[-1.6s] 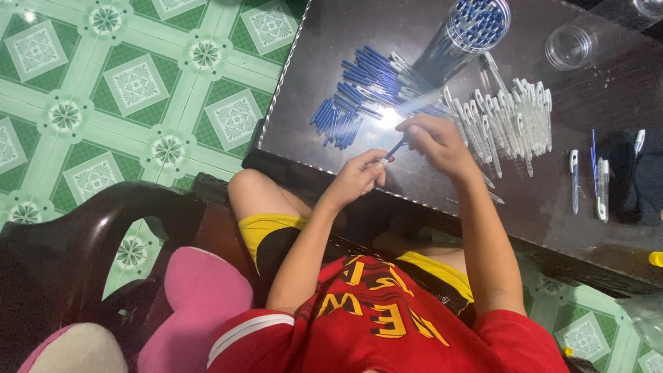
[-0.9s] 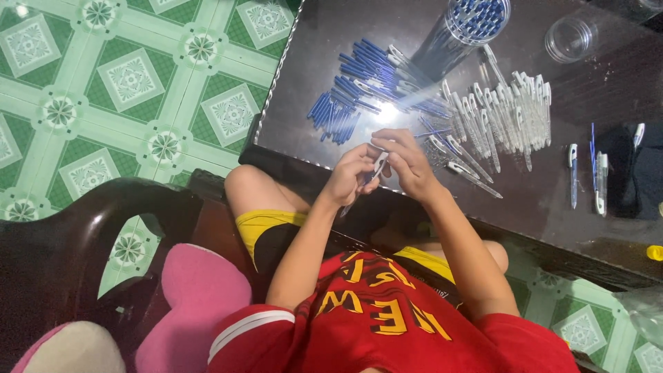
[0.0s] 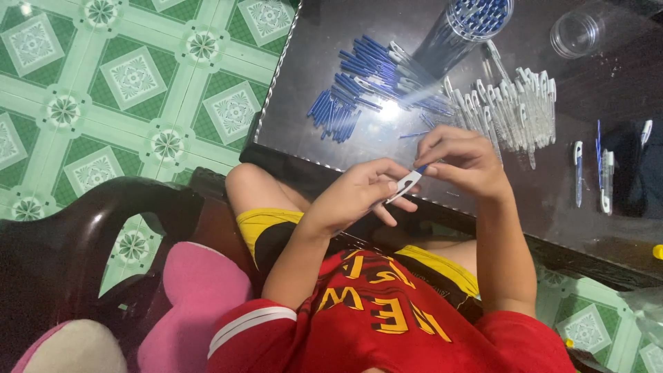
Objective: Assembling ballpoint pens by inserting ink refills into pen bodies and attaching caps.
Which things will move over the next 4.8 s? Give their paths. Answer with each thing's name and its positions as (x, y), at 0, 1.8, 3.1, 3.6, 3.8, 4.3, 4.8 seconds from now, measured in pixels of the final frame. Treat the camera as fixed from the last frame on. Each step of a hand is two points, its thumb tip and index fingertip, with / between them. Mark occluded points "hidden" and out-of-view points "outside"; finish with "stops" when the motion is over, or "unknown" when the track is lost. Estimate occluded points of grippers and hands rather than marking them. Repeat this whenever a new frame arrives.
clear pen with white clip and blue insert: (400, 190) outside (287, 94) (300, 100) (369, 129) (580, 168) (360, 13)
left hand: (395, 185)/(414, 177) (357, 127)/(363, 125) (289, 108)/(289, 111) (307, 115)/(301, 113) (375, 137)/(367, 132) (429, 165)/(437, 167) (449, 212)/(490, 204)
right hand: (422, 171)/(415, 166) outside (309, 149)/(312, 142) (535, 158)/(536, 163) (409, 184)/(419, 163) (555, 193)/(558, 190) (386, 48)/(384, 43)

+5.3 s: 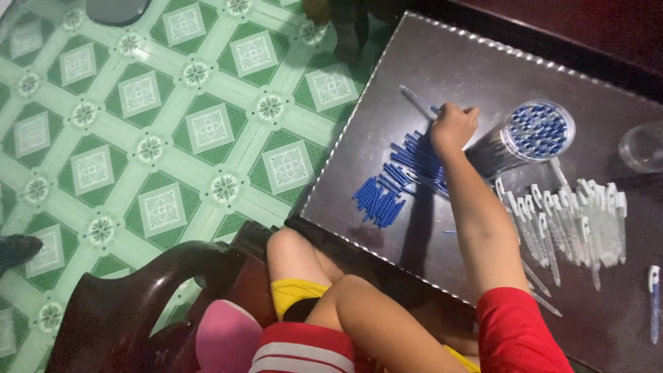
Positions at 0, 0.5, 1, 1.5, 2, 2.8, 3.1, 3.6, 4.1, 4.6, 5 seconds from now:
clear pen with white clip and blue insert: (422, 103) (422, 104) (430, 103) (430, 103) (430, 103) (430, 103) (427, 111) (502, 184) (602, 282) (482, 212) (516, 205)
left hand: (342, 339)/(371, 328) (441, 330)/(475, 322) outside (351, 197)/(345, 191) (363, 196)/(354, 189) (360, 184)/(354, 178) (410, 118)/(424, 97) (422, 142)/(422, 135) (519, 293)/(527, 289) (404, 222)/(409, 223) (528, 164)/(505, 92)
right hand: (437, 121)/(440, 115) (436, 126)/(444, 111) (484, 238)/(504, 232) (498, 249)/(508, 243) (501, 245)/(509, 242) (500, 246)/(507, 242) (504, 261)/(514, 256) (493, 271)/(514, 268) (592, 286)/(592, 277) (483, 224)/(485, 208) (524, 223)/(523, 211)

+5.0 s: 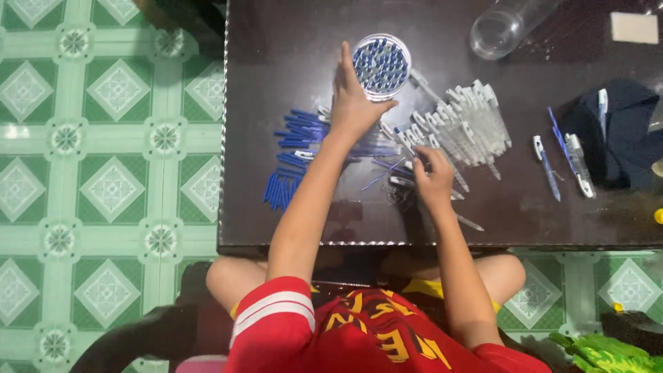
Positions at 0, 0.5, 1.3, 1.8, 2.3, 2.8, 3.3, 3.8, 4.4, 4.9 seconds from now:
clear pen with white clip and blue insert: (404, 144) (369, 105) (380, 107) (386, 104) (388, 89) (382, 86) stops
clear jar full of pens: (376, 73) (328, 34) (319, 58) stops
clear pen barrel with white clip: (463, 220) (463, 220) (463, 220) (463, 220) (459, 211) (425, 206) hidden hidden hidden hidden
left hand: (396, 103)/(340, 44) (351, 55)/(298, 10) (308, 112)/(280, 96) (377, 94)/(377, 95) (375, 92)/(379, 90) (410, 222)/(407, 203) (354, 209)/(356, 206) (374, 199)/(373, 197) stops
right hand: (419, 157)/(414, 146) (386, 109)/(375, 101) (438, 191)/(444, 181) (433, 202)/(441, 191) (441, 218)/(449, 208) (413, 224)/(414, 221) (398, 201)/(399, 193) (404, 187)/(405, 184) (465, 190)/(473, 185) (537, 211)/(535, 209)

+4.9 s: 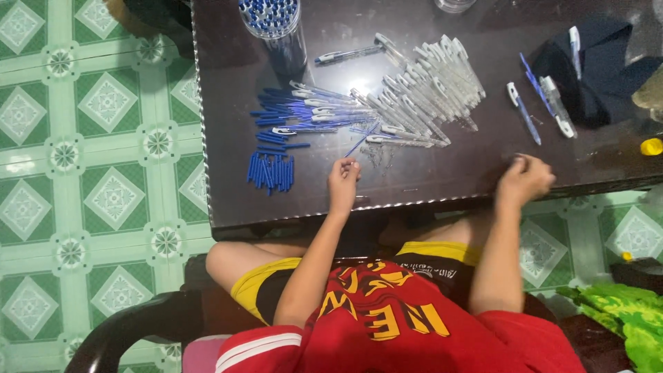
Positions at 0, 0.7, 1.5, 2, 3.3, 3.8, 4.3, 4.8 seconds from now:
thin blue ink refill: hidden hidden hidden hidden (315, 116) (326, 114) (343, 117) (312, 124)
left hand: (357, 164)/(357, 162) (367, 177)/(367, 174) (305, 166)/(308, 164) (287, 167)/(290, 163) (306, 162)/(308, 156) (314, 158)/(316, 152) (333, 144)/(334, 139) (284, 147)/(287, 144)
right hand: (516, 157)/(513, 156) (363, 180)/(361, 182) (316, 119)/(309, 113) (314, 119)/(312, 114) (307, 134)/(310, 130) (316, 129)/(319, 126) (329, 137)/(336, 139) (307, 168)/(300, 162)

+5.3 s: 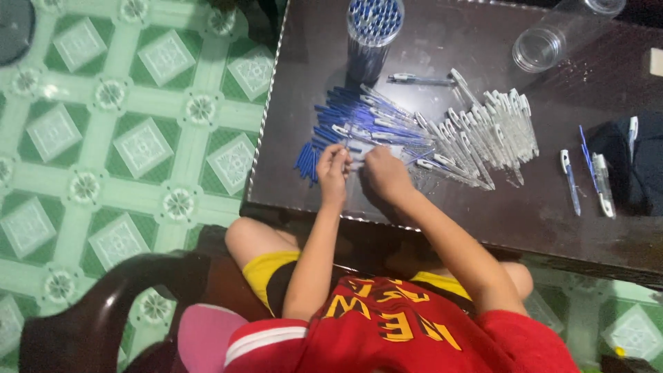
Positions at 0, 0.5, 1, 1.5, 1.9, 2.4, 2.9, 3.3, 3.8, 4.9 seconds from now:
clear pen barrel with white clip: hidden hidden hidden hidden hidden (425, 177) (431, 180) (438, 185) (456, 173) (454, 190)
thin blue ink refill: (348, 133) (426, 141) (441, 147) (450, 153) (460, 157) hidden hidden hidden hidden hidden
short blue plastic tube: hidden (472, 112) (482, 122) (489, 133) (495, 135) (452, 168) (451, 172) hidden hidden hidden
left hand: (344, 150)/(347, 150) (400, 158)/(402, 158) (413, 165)/(416, 166) (424, 167)/(426, 165) (427, 179)/(442, 167) (436, 182)/(437, 148) (441, 186)/(450, 164) (441, 190)/(454, 174) (451, 182)/(450, 158) (424, 195)/(423, 186)
right hand: (370, 168)/(371, 165) (462, 115)/(467, 106) (470, 125)/(476, 117) (470, 134)/(500, 117) (478, 135)/(503, 113) (458, 157)/(464, 146) (451, 173)/(455, 169) (448, 181)/(451, 177) (486, 169)/(499, 170) (503, 201)/(504, 189)

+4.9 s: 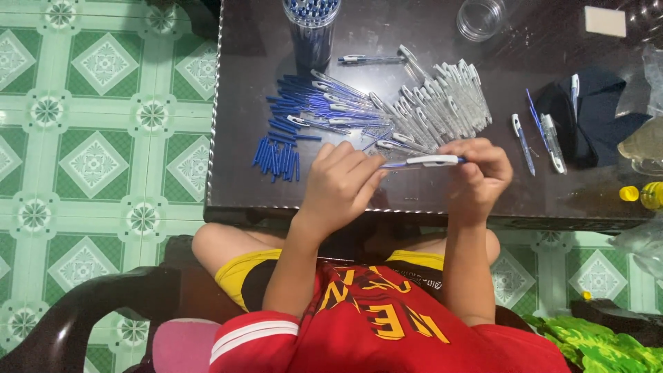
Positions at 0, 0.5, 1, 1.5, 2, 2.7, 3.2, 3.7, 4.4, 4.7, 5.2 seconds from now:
clear pen with white clip and blue insert: (371, 59) (371, 59) (371, 59) (371, 59) (371, 59) (368, 42) (369, 29) (377, 33) stops
clear pen barrel with white clip: (416, 162) (410, 102) (406, 63) (403, 36) (358, 64) (365, 35) (368, 23) (382, 25) stops
clear pen barrel with white clip: (415, 64) (415, 64) (415, 64) (415, 64) (415, 64) (415, 64) (418, 62) (421, 60) (464, 91) (487, 174) (460, 168)
left hand: (386, 169)/(384, 161) (304, 142)/(288, 122) (276, 146)/(270, 134) (247, 151)/(244, 145) (234, 151)/(231, 144) (248, 156)/(249, 152) (256, 154)/(257, 151) (271, 148)/(272, 144) (320, 156)/(316, 154) (379, 171)/(374, 165) (376, 166)/(372, 163)

